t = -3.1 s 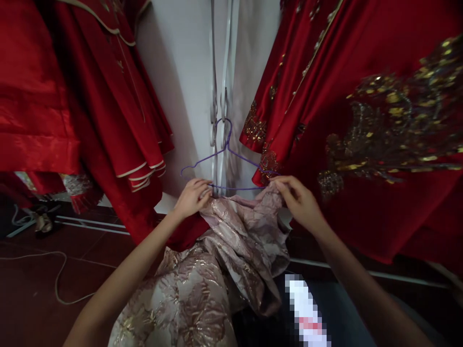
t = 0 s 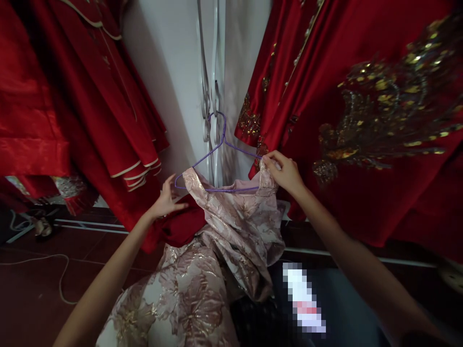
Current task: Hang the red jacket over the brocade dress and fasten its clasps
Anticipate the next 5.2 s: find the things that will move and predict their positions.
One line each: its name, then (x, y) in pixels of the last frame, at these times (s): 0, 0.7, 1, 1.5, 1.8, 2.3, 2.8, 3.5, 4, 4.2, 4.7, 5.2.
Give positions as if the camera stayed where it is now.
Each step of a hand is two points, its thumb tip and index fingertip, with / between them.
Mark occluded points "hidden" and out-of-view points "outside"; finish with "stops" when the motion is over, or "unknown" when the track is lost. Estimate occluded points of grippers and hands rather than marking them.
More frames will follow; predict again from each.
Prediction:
red jacket with jeweled clasps: (184, 225) (181, 204) (187, 204) (179, 201) (176, 204) (182, 200) (207, 174) (232, 175) (224, 176) (229, 173) (219, 179) (222, 181)
pale pink brocade dress: (216, 258) (213, 263) (214, 261) (208, 260) (203, 265) (198, 264) (202, 262) (210, 261) stops
purple wire hanger: (223, 156) (222, 156) (221, 156) (221, 158) (218, 158) (219, 156) (220, 152) (223, 152) (222, 149) (218, 146) stops
left hand: (187, 203)/(179, 178) (191, 155)/(191, 160) (205, 157)/(201, 157) (185, 162)/(187, 168) (183, 164)/(187, 167) (192, 169)/(189, 171) (192, 165)/(187, 169) (199, 170)/(198, 173) (199, 171)/(198, 175) (196, 170)/(193, 174) (207, 180)/(203, 181) (218, 198)/(214, 191)
right hand: (265, 159)/(265, 163) (263, 163)/(263, 169) (260, 160)/(268, 169) (220, 184)/(228, 184) (209, 184)/(206, 187) (221, 169)/(223, 160) (258, 155)/(254, 149) (293, 160)/(291, 158) (247, 169)/(250, 172) (221, 181)/(225, 186) (225, 179)/(229, 182) (223, 199)/(226, 190)

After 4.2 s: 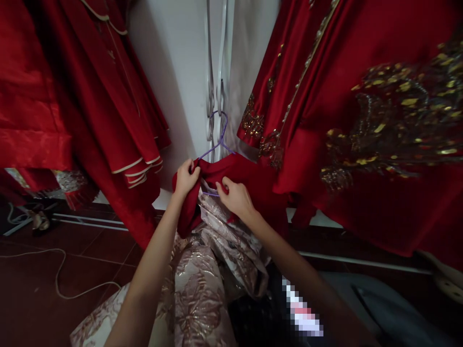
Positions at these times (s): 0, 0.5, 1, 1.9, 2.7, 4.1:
red jacket with jeweled clasps: (231, 173) (222, 179) (224, 181) stops
left hand: (198, 169)/(195, 172) (209, 179)/(205, 180) (219, 197)/(215, 191) (220, 200)/(221, 197) (219, 200)/(220, 200) (220, 195)/(220, 195)
right hand: (223, 181)/(226, 186) (227, 179)/(231, 182) (224, 199)/(228, 190) (227, 196)/(226, 189) (226, 196)/(225, 189) (227, 210)/(227, 194)

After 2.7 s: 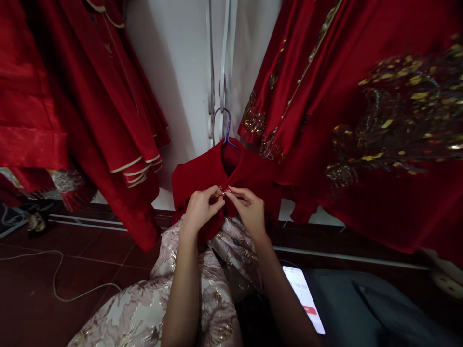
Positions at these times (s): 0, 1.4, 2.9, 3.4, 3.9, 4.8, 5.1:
red jacket with jeweled clasps: (226, 182) (227, 181) (224, 186) (225, 190) (226, 187) (226, 193) (226, 193)
left hand: (223, 200)/(224, 200) (224, 194)/(224, 194) (276, 282)/(278, 276) (207, 200)/(209, 198) (209, 202)/(214, 196) (207, 198)/(206, 195) (207, 202)/(210, 194)
right hand: (230, 196)/(229, 188) (230, 210)/(230, 193) (259, 185)/(261, 164) (232, 196)/(228, 182) (220, 208)/(219, 192) (219, 218)/(224, 209) (219, 220)/(219, 214)

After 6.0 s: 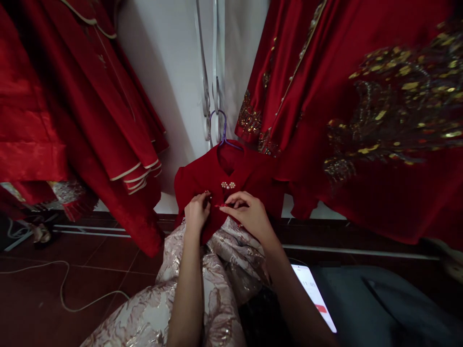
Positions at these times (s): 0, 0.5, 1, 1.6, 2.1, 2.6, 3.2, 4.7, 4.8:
left hand: (210, 204)/(212, 195) (210, 199)/(208, 195) (213, 201)/(211, 196) (210, 200)/(208, 198) (203, 197)/(205, 195) (208, 201)/(208, 196) (206, 205)/(205, 200) (202, 234)/(204, 230) (204, 234)/(205, 231)
right hand: (222, 208)/(227, 204) (225, 204)/(229, 200) (224, 205)/(228, 201) (221, 203)/(225, 198) (212, 197)/(211, 195) (213, 195)/(212, 193) (224, 198)/(221, 193) (238, 232)/(236, 222) (237, 228)/(234, 220)

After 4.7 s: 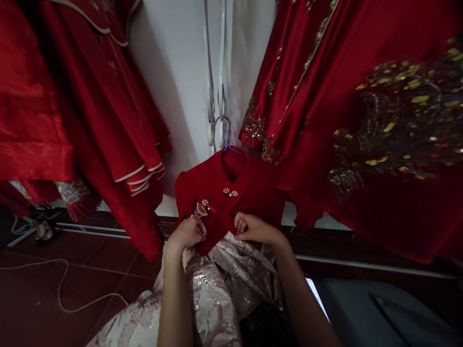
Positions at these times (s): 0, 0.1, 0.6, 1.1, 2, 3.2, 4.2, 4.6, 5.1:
left hand: (203, 240)/(205, 236) (205, 240)/(206, 237) (201, 236)/(199, 236) (207, 232)/(205, 235) (200, 233)/(203, 234) (203, 237)/(201, 235) (207, 226)/(204, 226) (208, 227)/(202, 231) (208, 228)/(201, 231)
right hand: (239, 239)/(238, 229) (239, 235)/(236, 227) (200, 230)/(204, 226) (212, 230)/(211, 226) (207, 231)/(208, 229) (212, 239)/(210, 233) (209, 227)/(210, 226) stops

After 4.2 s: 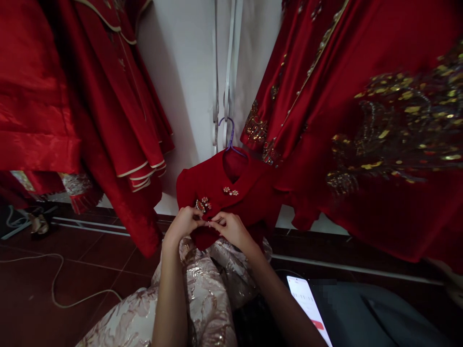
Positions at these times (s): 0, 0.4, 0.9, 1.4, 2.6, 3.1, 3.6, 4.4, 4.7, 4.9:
red jacket with jeweled clasps: (229, 200) (228, 199) (229, 199) (229, 199) (228, 203) (235, 205) (237, 203) (236, 206) (229, 176) (230, 174)
left hand: (208, 223)/(205, 223) (209, 223)/(202, 228) (208, 224)/(202, 227) (207, 224)/(203, 227) (208, 204)/(208, 211) (236, 196)/(234, 192) (237, 195)/(236, 193) (239, 193)/(237, 193) (206, 180)/(209, 164) (192, 183)/(190, 164)
right hand: (209, 224)/(210, 223) (211, 223)/(211, 222) (211, 225)/(210, 224) (210, 228)/(210, 224) (227, 245)/(224, 242) (244, 253)/(239, 250) (244, 233)/(237, 229) (239, 166)/(239, 160) (236, 176)/(257, 173) (252, 176)/(258, 182)

